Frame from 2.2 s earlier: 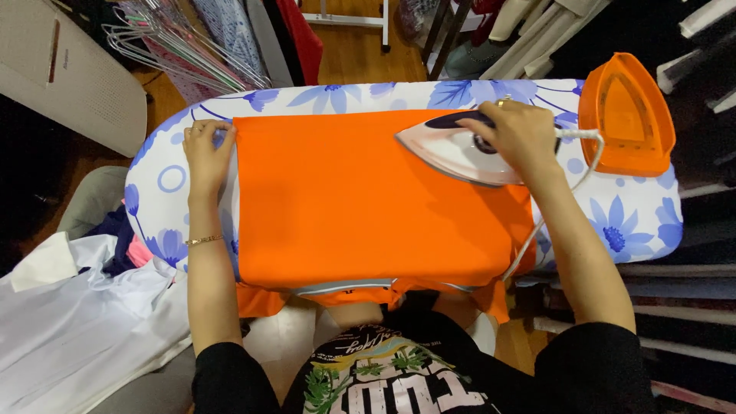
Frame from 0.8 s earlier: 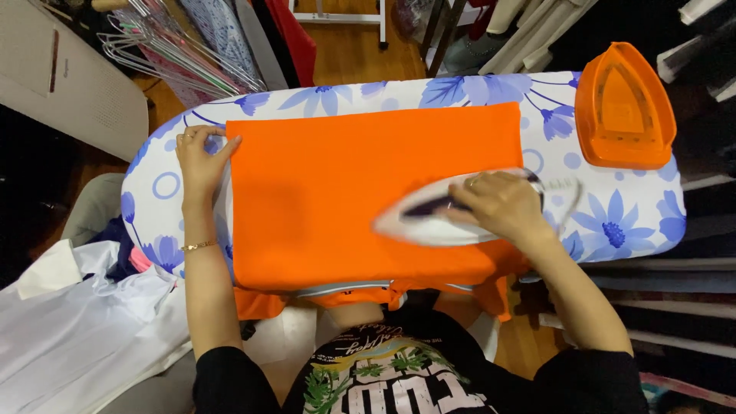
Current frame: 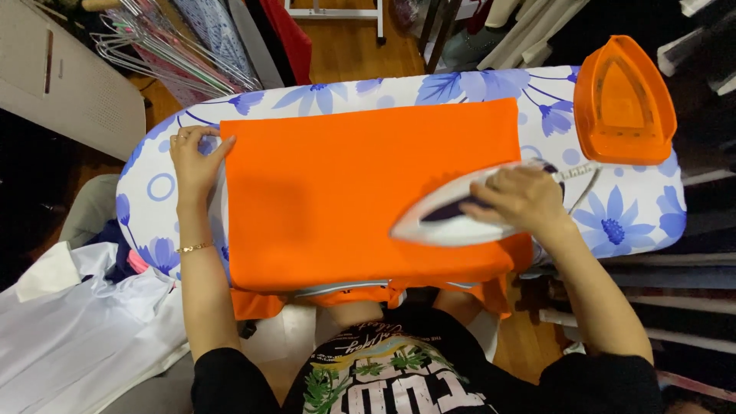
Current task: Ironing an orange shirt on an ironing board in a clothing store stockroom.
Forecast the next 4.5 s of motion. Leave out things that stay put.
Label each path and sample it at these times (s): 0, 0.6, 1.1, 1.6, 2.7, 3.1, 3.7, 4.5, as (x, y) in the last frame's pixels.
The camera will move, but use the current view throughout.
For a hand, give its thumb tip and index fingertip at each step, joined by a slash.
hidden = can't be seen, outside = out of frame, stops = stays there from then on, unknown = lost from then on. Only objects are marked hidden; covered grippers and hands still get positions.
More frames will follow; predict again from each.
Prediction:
white and purple steam iron: (475, 207) (461, 108) (454, 115) (420, 124) (323, 138) (346, 131) (479, 110) (474, 148)
left hand: (237, 138)/(219, 138) (228, 135)/(221, 133) stops
right hand: (466, 204)/(479, 194) (445, 67)/(479, 83) (436, 76)/(470, 90) (400, 93)/(424, 93) (277, 120)/(305, 104) (308, 109)/(333, 99) (466, 76)/(498, 78) (464, 117)/(493, 122)

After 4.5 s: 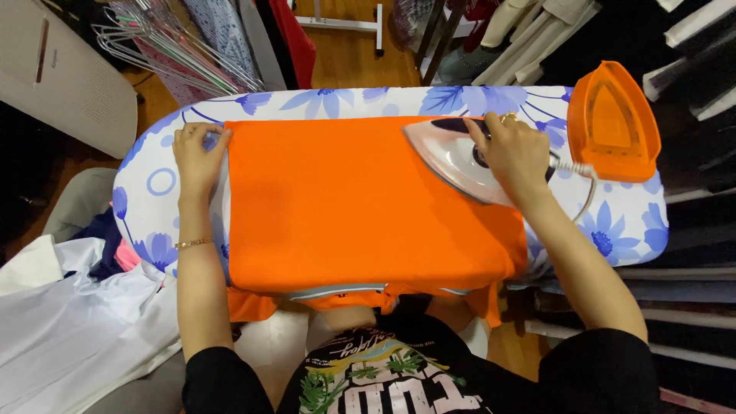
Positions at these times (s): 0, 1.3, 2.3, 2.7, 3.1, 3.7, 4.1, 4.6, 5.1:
white and purple steam iron: (475, 158) (449, 238) (372, 188) (375, 152) (467, 146) (499, 156) (486, 194) (485, 226) (479, 232)
right hand: (467, 128)/(494, 134) (434, 229)/(452, 222) (342, 180)/(361, 169) (346, 130)/(372, 125) (452, 122)/(473, 116) (497, 135)/(513, 127) (482, 171)/(505, 169) (482, 206)/(499, 203) (472, 216)/(493, 214)

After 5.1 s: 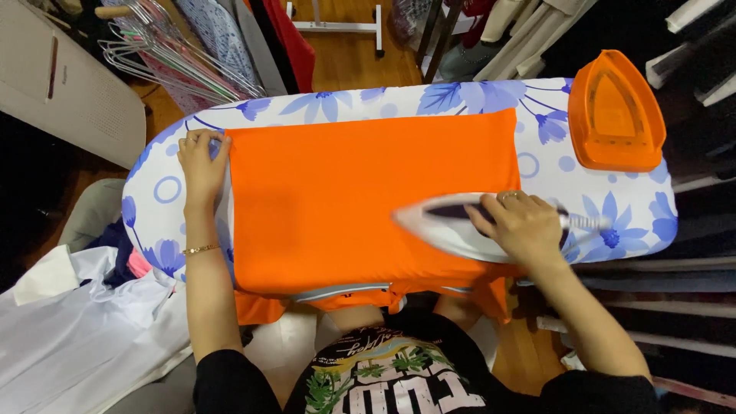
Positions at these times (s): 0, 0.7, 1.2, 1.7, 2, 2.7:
white and purple steam iron: (477, 227) (594, 198) (674, 196) (662, 196) (663, 202) (677, 198)
left hand: (229, 136)/(223, 142) (226, 134)/(225, 138) (226, 135)/(226, 138) (225, 136)/(224, 139) (225, 135)/(224, 138) (240, 223)/(232, 220)
right hand: (471, 211)/(492, 208) (626, 201)/(650, 191) (726, 225)/outside (708, 233)/(732, 241) (694, 239)/(721, 256) (687, 258)/outside

